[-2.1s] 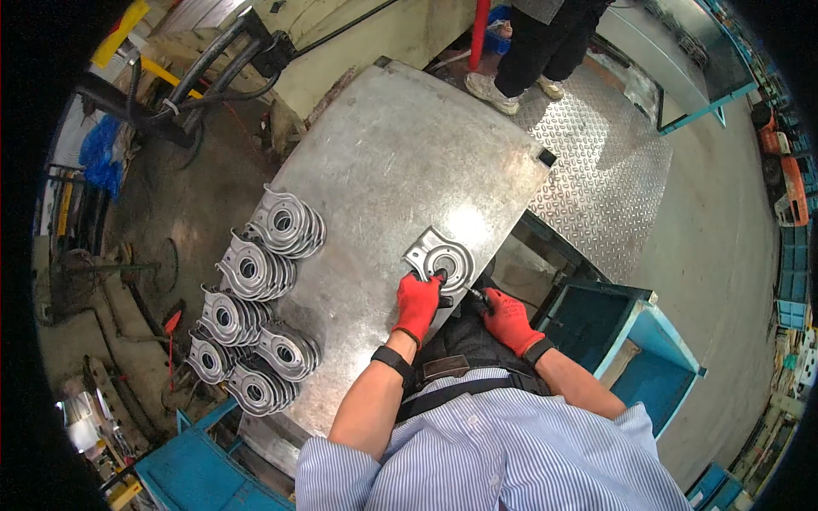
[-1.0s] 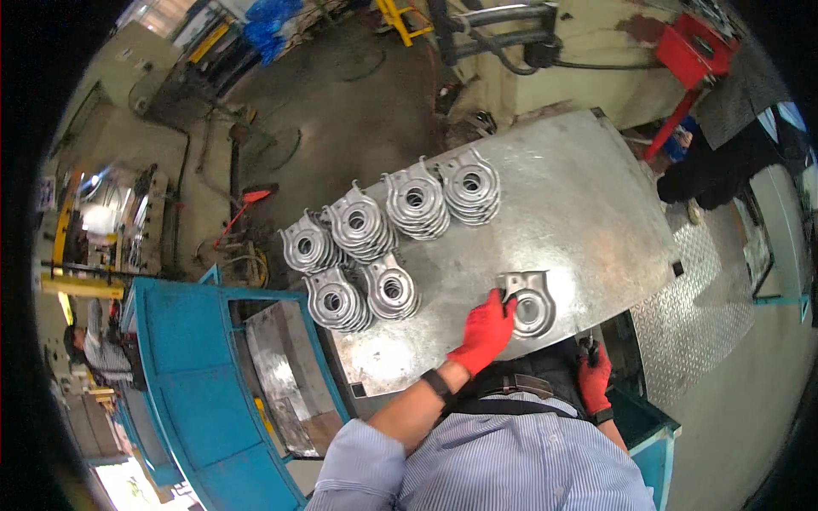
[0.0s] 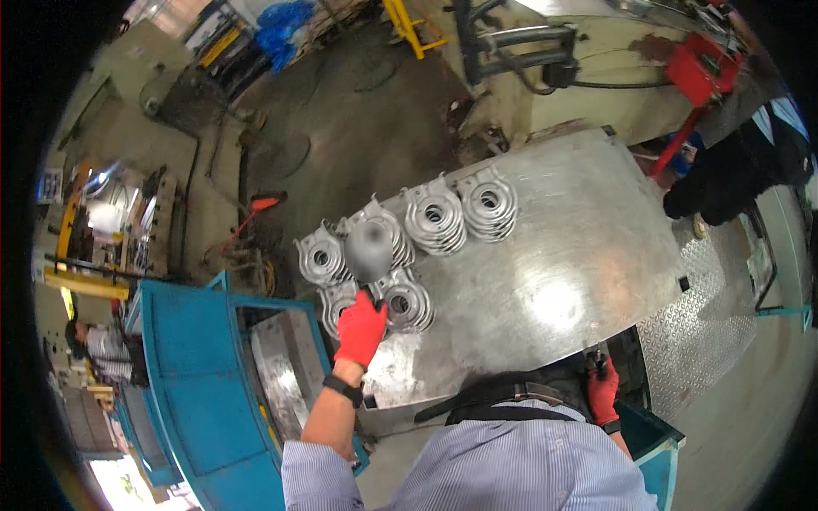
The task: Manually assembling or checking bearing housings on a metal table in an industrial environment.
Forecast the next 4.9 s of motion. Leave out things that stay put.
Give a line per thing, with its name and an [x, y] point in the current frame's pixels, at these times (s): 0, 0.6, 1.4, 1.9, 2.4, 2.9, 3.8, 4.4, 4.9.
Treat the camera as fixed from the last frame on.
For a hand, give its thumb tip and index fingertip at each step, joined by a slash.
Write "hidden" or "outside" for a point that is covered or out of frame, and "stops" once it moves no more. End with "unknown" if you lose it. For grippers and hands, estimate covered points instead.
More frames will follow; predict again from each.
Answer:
handheld deburring tool: [599, 363] [611, 369] [653, 399] [644, 404] [639, 389] [639, 388] [614, 384] [581, 373] [580, 362]
silver bearing housing: hidden outside outside outside [641, 15] [610, 239] [586, 290] [570, 319] [571, 321]
silver bearing housing: hidden outside outside outside [632, 19] [607, 247] [611, 274] stops
left hand: [388, 308]/[367, 298] [534, 210]/[508, 185] unknown
right hand: [592, 372]/[601, 358] [604, 375]/[612, 368] [650, 403]/[652, 403] [643, 403]/[645, 401] [635, 392]/[643, 387] [635, 394]/[643, 385] [611, 391]/[619, 380] [581, 386]/[589, 370] [577, 375]/[588, 361]

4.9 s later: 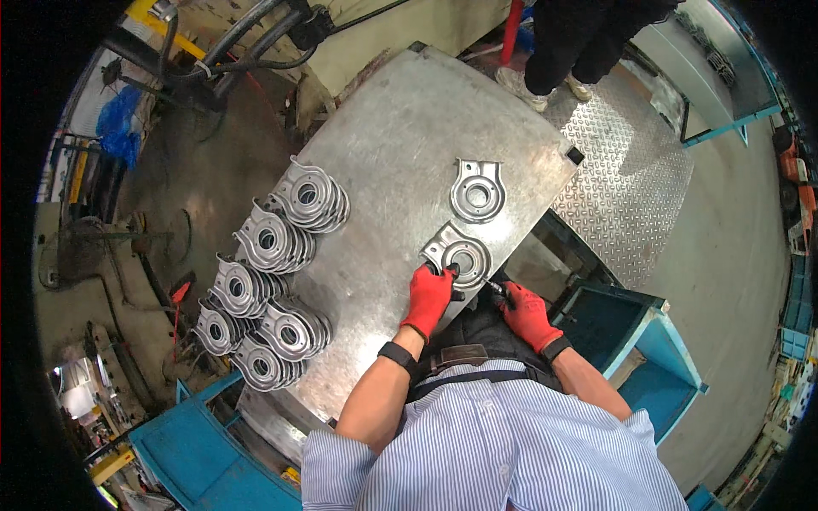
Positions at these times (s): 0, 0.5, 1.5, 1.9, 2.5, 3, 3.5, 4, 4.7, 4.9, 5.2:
handheld deburring tool: [500, 291] [498, 292] [518, 286] [514, 287] [527, 289] [520, 291] [504, 283] stops
silver bearing housing: [461, 259] [460, 258] [452, 263] [349, 289] [342, 288] stops
silver bearing housing: [477, 193] [477, 193] [477, 193] [477, 193] [476, 190] [467, 233] [471, 244] stops
left hand: [458, 268]/[456, 272] [453, 268]/[449, 271] [450, 269]/[446, 270] [353, 305]/[328, 299] [480, 203]/[452, 178] [467, 241]/[446, 239] [472, 256]/[458, 257] stops
right hand: [504, 305]/[508, 286] [504, 305]/[507, 286] [516, 296]/[521, 275] [518, 297]/[522, 278] [528, 302]/[532, 284] [522, 305]/[527, 285] [508, 298]/[514, 279] stops

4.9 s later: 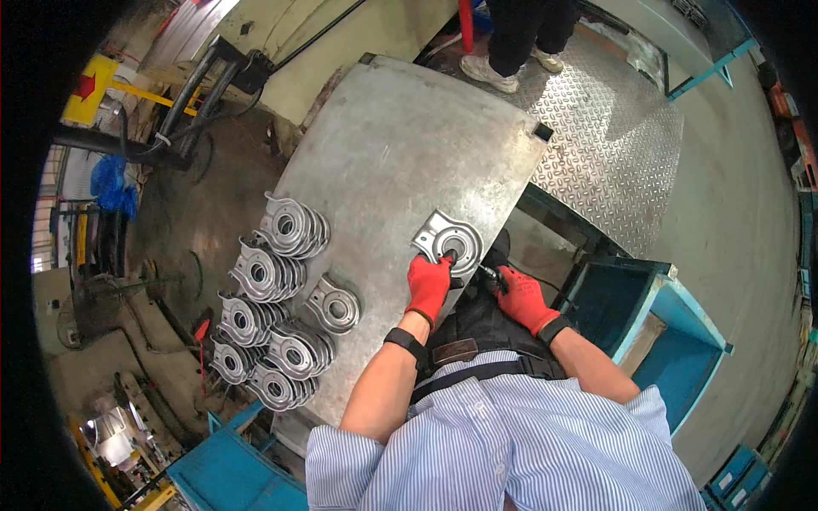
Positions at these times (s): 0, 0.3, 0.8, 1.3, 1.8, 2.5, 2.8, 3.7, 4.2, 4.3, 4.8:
handheld deburring tool: [492, 276] [491, 278] [491, 278] [509, 269] [517, 263] [512, 266] [502, 272] [588, 255] [614, 279] [620, 282] [615, 261]
silver bearing housing: [450, 245] [449, 248] [449, 245] [456, 245] [330, 338] [291, 355] [285, 361] stops
left hand: [453, 256]/[442, 259] [451, 257]/[439, 263] [454, 257]/[443, 260] [463, 251]/[450, 253] [324, 348]/[313, 346] [292, 368]/[278, 364] [290, 378]/[271, 379] outside outside outside outside
right hand: [498, 291]/[504, 270] [497, 291]/[502, 269] [499, 293]/[504, 271] [511, 279]/[515, 260] [514, 274]/[518, 253] [514, 278]/[514, 260] [503, 281]/[506, 264] [587, 262]/[592, 261] [611, 277]/[611, 280] [615, 279]/[614, 283] [610, 255]/[610, 258]

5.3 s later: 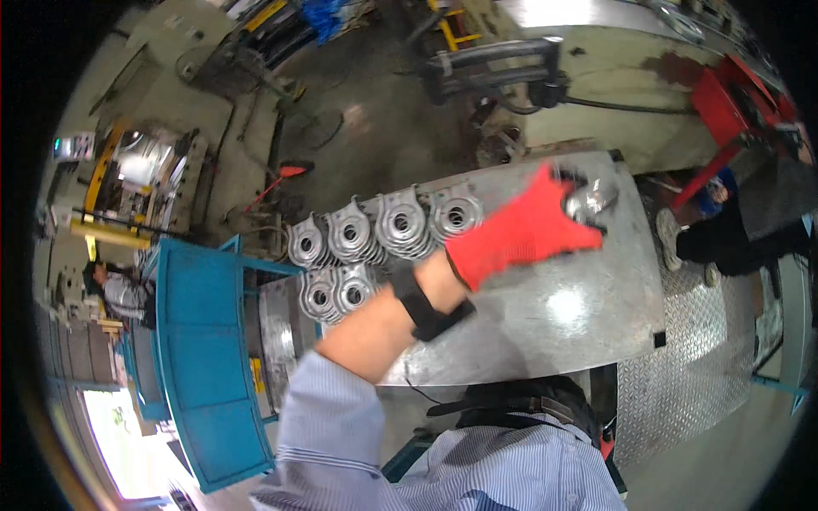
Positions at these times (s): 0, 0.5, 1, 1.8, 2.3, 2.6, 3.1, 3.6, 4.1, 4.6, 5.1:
handheld deburring tool: [610, 434] [613, 417] [617, 397] [558, 405] [537, 404] [519, 398] [524, 387] stops
silver bearing housing: [585, 199] [533, 291] [498, 361] [495, 346] [493, 336] [504, 345] [512, 342] stops
silver bearing housing: [592, 204] [547, 293] [548, 310] stops
left hand: [601, 246]/[590, 206] [538, 300]/[543, 290] [519, 353]/[514, 356] [538, 315]/[534, 314] [478, 337]/[465, 330] [493, 352]/[496, 351] [503, 352]/[499, 347] stops
right hand: [602, 429]/[611, 428] [611, 417]/[619, 415] [611, 399]/[618, 391] [550, 413]/[560, 403] [526, 412]/[536, 400] [516, 411]/[528, 396] [520, 401]/[532, 386] stops

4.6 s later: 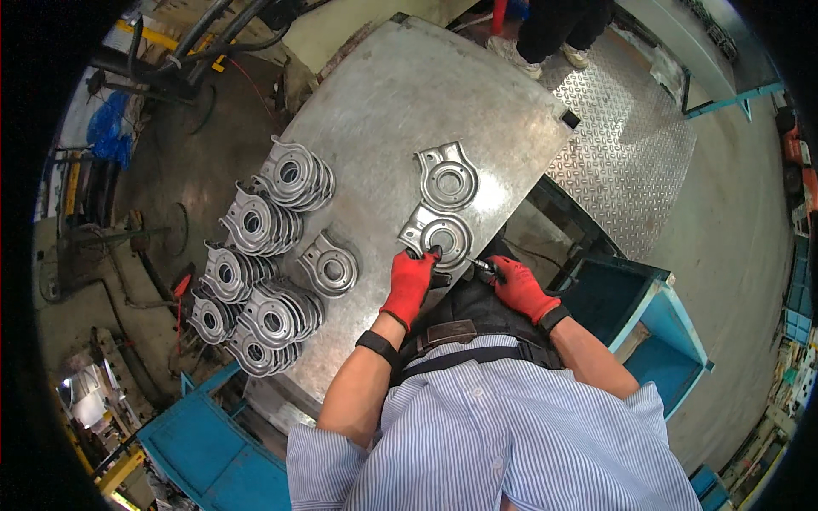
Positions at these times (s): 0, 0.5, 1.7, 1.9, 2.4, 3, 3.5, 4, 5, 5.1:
handheld deburring tool: [487, 267] [493, 264] [515, 255] [527, 250] [531, 243] [536, 244] [540, 250] [522, 265] [501, 258] [501, 256]
silver bearing housing: [438, 238] [436, 238] [434, 244] [395, 284] [244, 365] [246, 360] [249, 352] stops
silver bearing housing: [447, 179] [447, 179] [447, 179] [447, 179] [447, 179] [447, 179] [447, 179] [447, 179] [456, 218] [457, 218]
left hand: [442, 253]/[437, 257] [437, 252]/[436, 257] [436, 248]/[427, 252] [387, 290]/[372, 281] [247, 367]/[236, 367] [248, 358]/[245, 363] [249, 356]/[239, 360] [405, 246]/[382, 230] [454, 229]/[443, 225] [456, 230]/[444, 225]
right hand: [497, 282]/[493, 260] [497, 278]/[496, 257] [517, 261]/[514, 244] [523, 253]/[521, 240] [527, 250]/[526, 235] [535, 254]/[533, 236] [537, 258]/[538, 240] [520, 275]/[519, 253] [506, 271]/[507, 252] [506, 270]/[507, 251]

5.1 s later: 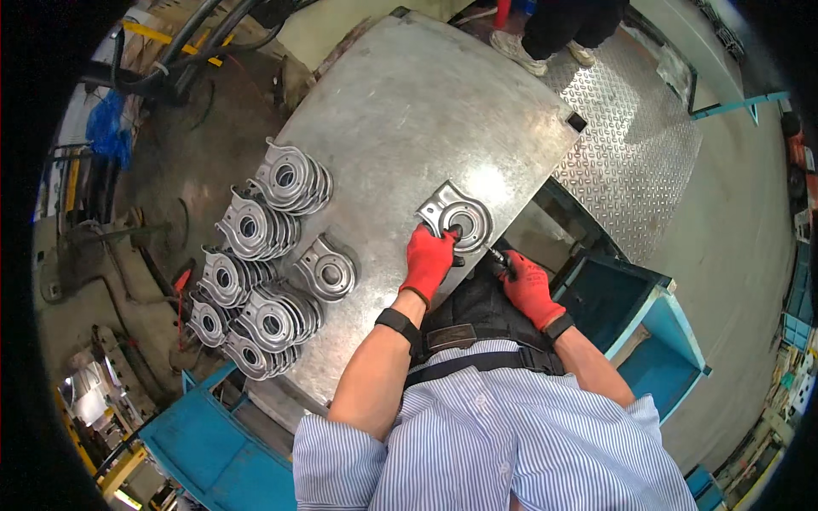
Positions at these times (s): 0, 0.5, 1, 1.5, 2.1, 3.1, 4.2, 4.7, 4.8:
handheld deburring tool: [502, 261] [504, 263] [499, 261] [496, 263] [500, 262] [498, 262] [496, 263] [532, 251] [536, 251]
silver bearing housing: [459, 220] [460, 222] [457, 222] [455, 220] [459, 222] [455, 221] [457, 222] [453, 225] [435, 234]
left hand: [457, 233]/[446, 227] [459, 233]/[450, 228] [457, 234]/[443, 232] [452, 234]/[439, 232] [460, 235]/[444, 229] [454, 236]/[446, 233] [457, 231]/[453, 234] [451, 228]/[442, 232] [434, 235]/[421, 227]
right hand: [507, 274]/[509, 255] [506, 277]/[510, 257] [503, 275]/[509, 256] [499, 278]/[505, 259] [506, 276]/[510, 255] [501, 276]/[507, 255] [501, 277]/[507, 254] [527, 256]/[533, 240] [534, 255]/[537, 239]

